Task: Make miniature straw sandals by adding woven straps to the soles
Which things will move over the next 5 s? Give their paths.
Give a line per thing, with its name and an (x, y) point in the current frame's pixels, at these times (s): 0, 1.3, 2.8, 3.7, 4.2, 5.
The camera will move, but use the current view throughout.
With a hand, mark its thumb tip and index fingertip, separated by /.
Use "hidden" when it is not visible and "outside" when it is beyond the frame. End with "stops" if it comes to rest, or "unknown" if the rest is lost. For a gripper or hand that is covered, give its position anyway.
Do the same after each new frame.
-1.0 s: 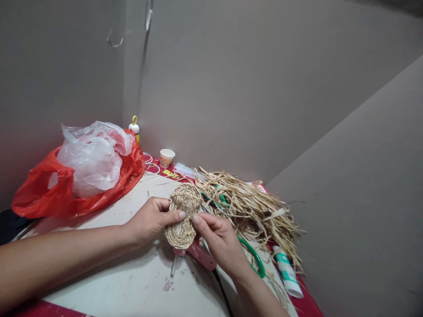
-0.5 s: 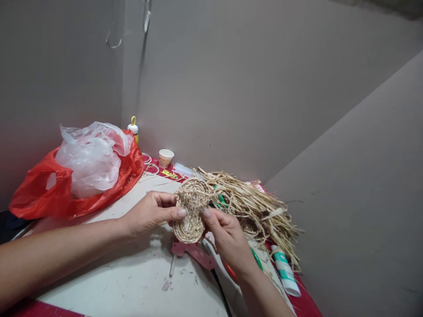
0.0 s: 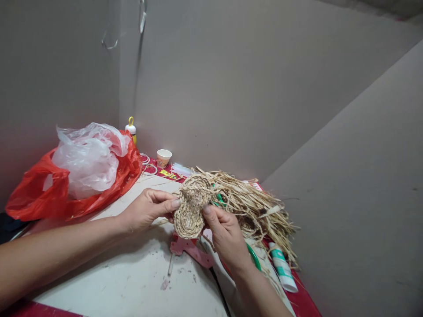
small woven straw sandal with one strap: (192, 208) (200, 243) (195, 232) (153, 189) (155, 188) (159, 188)
small woven straw sandal with two straps: hidden hidden hidden (180, 205) (182, 206) (192, 193)
left hand: (183, 204)/(183, 213) (190, 220)/(190, 232) (192, 230)/(192, 232) (158, 186)/(156, 189) (158, 189)/(156, 192) (158, 192)/(158, 192)
right hand: (204, 208)/(202, 230) (222, 269)/(187, 214) (223, 254)/(183, 214) (209, 212)/(213, 224) (188, 203)/(191, 187) (197, 192)/(197, 181)

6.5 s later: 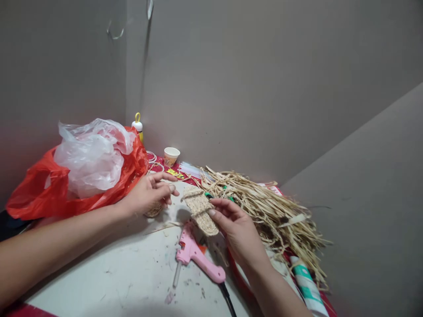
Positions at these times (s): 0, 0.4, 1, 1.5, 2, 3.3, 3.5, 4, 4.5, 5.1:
small woven straw sandal with one strap: (153, 210) (153, 210) (155, 218) (143, 214) (156, 199) (168, 207) (168, 206) (140, 182) hidden hidden
small woven straw sandal with two straps: (201, 211) (203, 189) (192, 195) stops
left hand: (175, 188)/(176, 183) (157, 187)/(156, 181) (160, 206)/(168, 200) (157, 216)/(165, 205) (170, 210)/(176, 207) (177, 217)/(180, 219) (177, 215)/(179, 217) (170, 183)/(164, 172) (156, 152)/(158, 143) (116, 93)/(125, 96)
right hand: (209, 211)/(212, 203) (210, 191)/(212, 186) (180, 203)/(176, 197) (167, 210)/(164, 208) (191, 201)/(187, 197) (186, 215)/(179, 216) (186, 214)/(177, 213) (199, 191)/(199, 188) (180, 160)/(183, 161) (163, 101)/(168, 104)

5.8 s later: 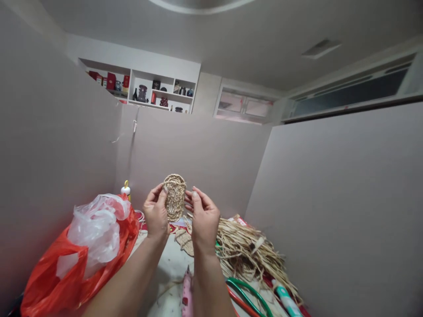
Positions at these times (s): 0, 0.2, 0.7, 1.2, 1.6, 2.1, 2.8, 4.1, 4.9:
small woven straw sandal with one strap: (174, 196) (180, 199) (178, 206) (170, 201) (173, 202) (182, 211) (197, 220) (204, 221) (183, 208)
left hand: (167, 188)/(164, 185) (173, 190)/(169, 187) (171, 197)/(168, 192) (164, 192)/(161, 189) (164, 191)/(164, 188) (175, 196)/(174, 192) (190, 206)/(189, 200) (199, 212)/(199, 207) (179, 194)/(174, 192)
right hand: (194, 192)/(192, 188) (195, 193)/(197, 186) (189, 197)/(189, 194) (181, 194)/(182, 189) (193, 185)/(186, 190) (200, 194)/(195, 197) (211, 195)/(208, 200) (214, 195)/(207, 199) (213, 193)/(201, 195)

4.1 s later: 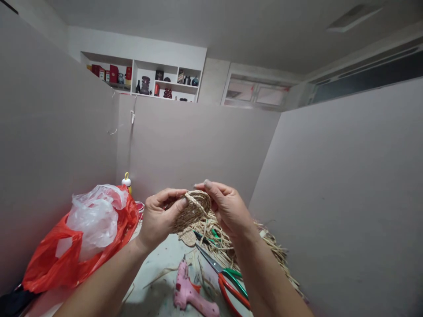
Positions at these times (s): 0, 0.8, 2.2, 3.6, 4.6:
small woven straw sandal with one strap: (192, 210) (172, 197) (171, 199) (175, 194) (154, 253)
left hand: (187, 200)/(188, 195) (168, 183)/(165, 181) (168, 187)/(167, 184) (169, 185)/(168, 182) (157, 246)/(153, 229)
right hand: (203, 183)/(197, 188) (203, 182)/(192, 184) (187, 184)/(185, 189) (181, 191)/(179, 197) (202, 231)/(207, 239)

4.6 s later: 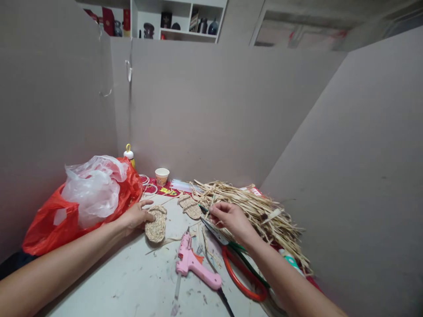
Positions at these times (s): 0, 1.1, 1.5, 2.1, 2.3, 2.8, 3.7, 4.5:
small woven straw sandal with one strap: (156, 224) (169, 216) (178, 221) (169, 230) (167, 230) (171, 230) (161, 224) (161, 224)
larger pale straw sandal with T-strap: hidden hidden hidden hidden hidden (285, 307) (285, 307) (228, 228)
left hand: (158, 218)/(156, 202) (168, 213)/(165, 200) (177, 215)/(177, 206) (178, 223)/(180, 220) stops
right hand: (208, 206)/(213, 213) (185, 207)/(189, 205) (186, 210)/(191, 210) (179, 220)/(185, 223) (179, 220)/(186, 224) (185, 211)/(184, 220) (193, 206)/(193, 209) (218, 190)/(219, 197)

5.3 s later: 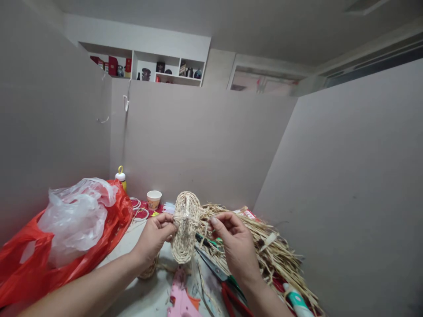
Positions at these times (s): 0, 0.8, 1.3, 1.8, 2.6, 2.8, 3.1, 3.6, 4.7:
small woven straw sandal with one strap: (149, 267) (149, 267) (149, 267) (149, 267) (149, 267) (149, 267) (145, 257) (147, 264) (152, 217)
larger pale straw sandal with T-strap: (185, 227) (185, 230) (187, 232) (185, 232) (187, 227) (180, 235) (180, 236) (182, 234) (177, 240)
left hand: (180, 227)/(176, 226) (181, 230)/(178, 227) (183, 227)/(183, 230) (182, 229)/(181, 233) (156, 210)/(156, 207) (152, 230)/(151, 226) (150, 248)/(153, 233) (150, 254)/(152, 242) (158, 208)/(158, 195)
right hand: (212, 218)/(215, 223) (205, 222)/(204, 228) (194, 230)/(195, 238) (187, 237)/(191, 248) (192, 235)/(192, 242) (186, 241)/(189, 249) (185, 240)/(187, 247) (187, 240)/(186, 243) (182, 244)/(184, 251)

